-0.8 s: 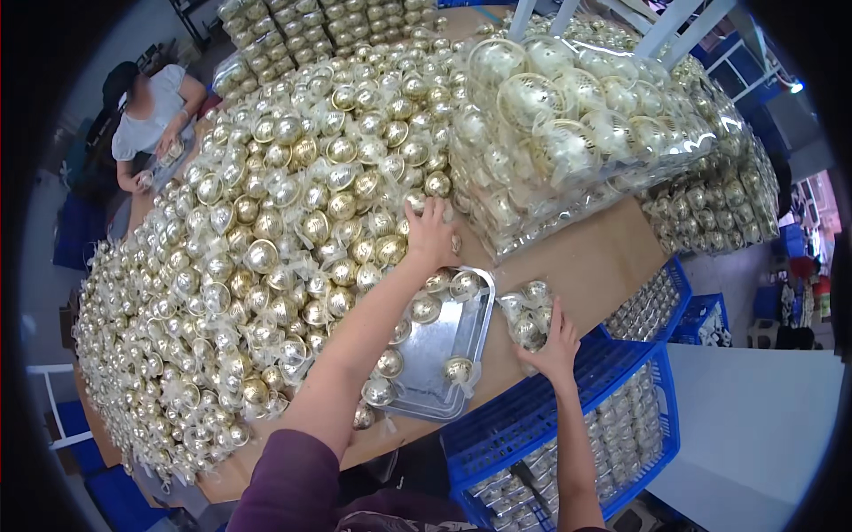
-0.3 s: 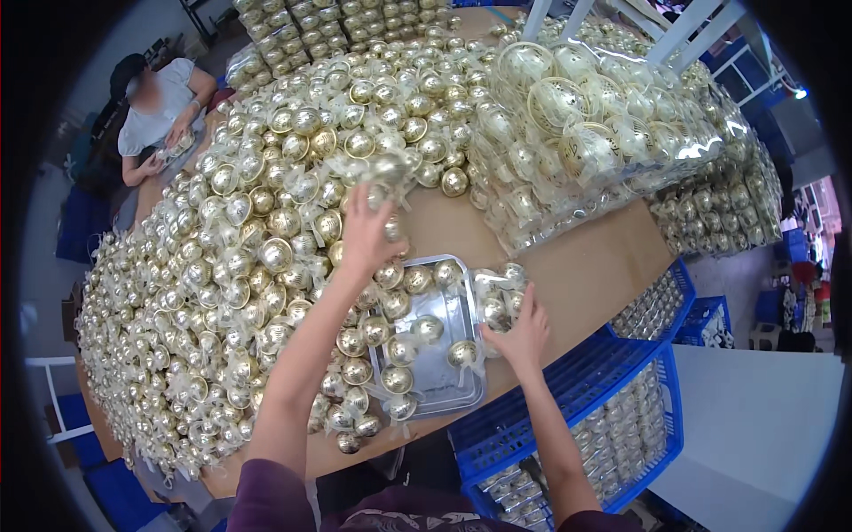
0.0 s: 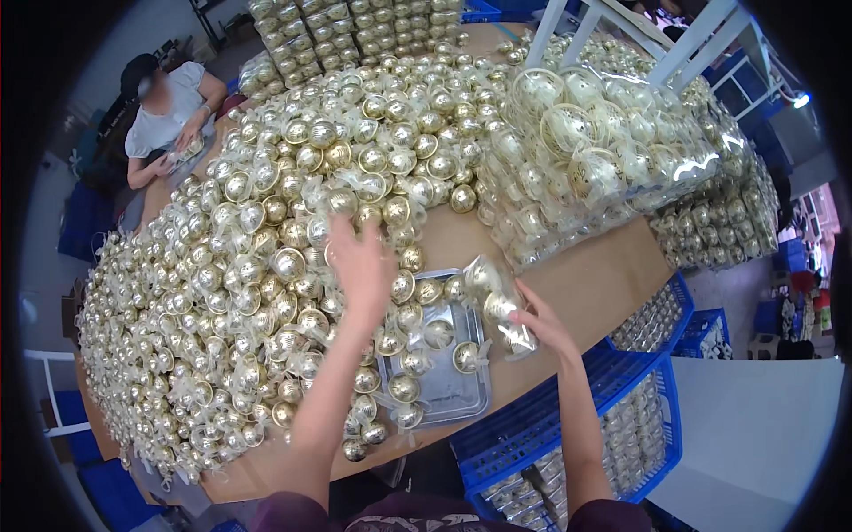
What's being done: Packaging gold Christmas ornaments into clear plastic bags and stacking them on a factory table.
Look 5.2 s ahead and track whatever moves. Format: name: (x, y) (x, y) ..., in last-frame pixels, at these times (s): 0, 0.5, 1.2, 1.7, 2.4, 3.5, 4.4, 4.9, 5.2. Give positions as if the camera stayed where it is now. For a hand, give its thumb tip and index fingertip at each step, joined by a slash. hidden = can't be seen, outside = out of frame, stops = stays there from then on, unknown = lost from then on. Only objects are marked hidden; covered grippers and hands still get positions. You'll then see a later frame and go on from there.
clear bag filled with gold ornaments: (499, 306) (459, 256) (456, 255) (456, 255) hidden hidden hidden hidden hidden
empty clear plastic bag with white label: hidden hidden hidden hidden hidden (204, 511) (257, 503) (259, 513) (254, 507)
left hand: (385, 249)/(372, 230) (447, 313)/(441, 289) (291, 445)/(283, 430) (291, 501)/(284, 473) (272, 512)/(279, 499) (227, 519)/(214, 510) (242, 497)/(213, 485) (236, 506)/(210, 491) (254, 510)/(248, 502)
right hand: (508, 312)/(514, 282) (461, 277)/(490, 238) (445, 379)/(449, 352) (469, 413)/(481, 398) (479, 414)/(516, 405) (231, 507)/(233, 507) (265, 490)/(260, 476) (265, 494)/(258, 481) (255, 503)/(239, 477)

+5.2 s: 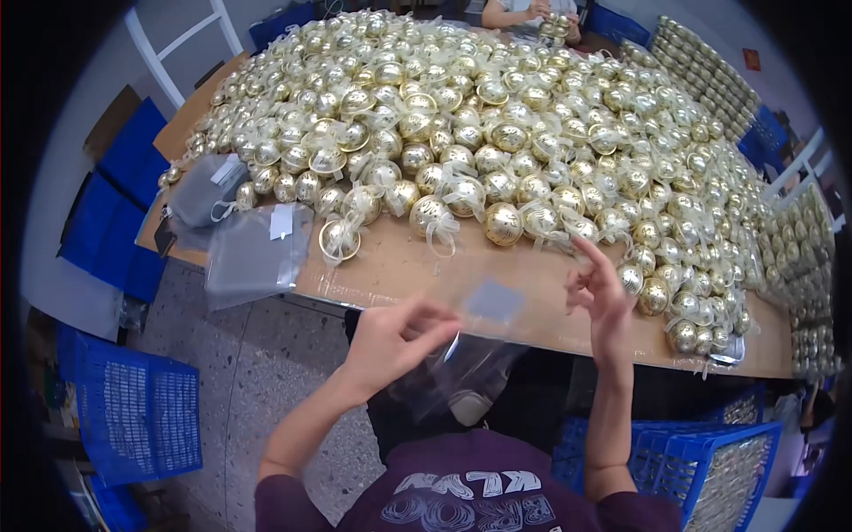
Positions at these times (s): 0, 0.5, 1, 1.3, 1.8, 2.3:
empty clear plastic bag with white label: (459, 335) (523, 240) (538, 254) (538, 234) (531, 231) (528, 228)
left hand: (459, 340)/(451, 321) (471, 264)/(461, 225) (527, 285)/(500, 245) (526, 261)/(454, 207) (509, 208)/(472, 186) (519, 207)/(475, 195)
right hand: (553, 307)/(556, 251) (601, 220)/(574, 216) (612, 277)/(582, 252) (582, 248)/(578, 238) (559, 237)/(563, 214) (552, 223)/(560, 205)

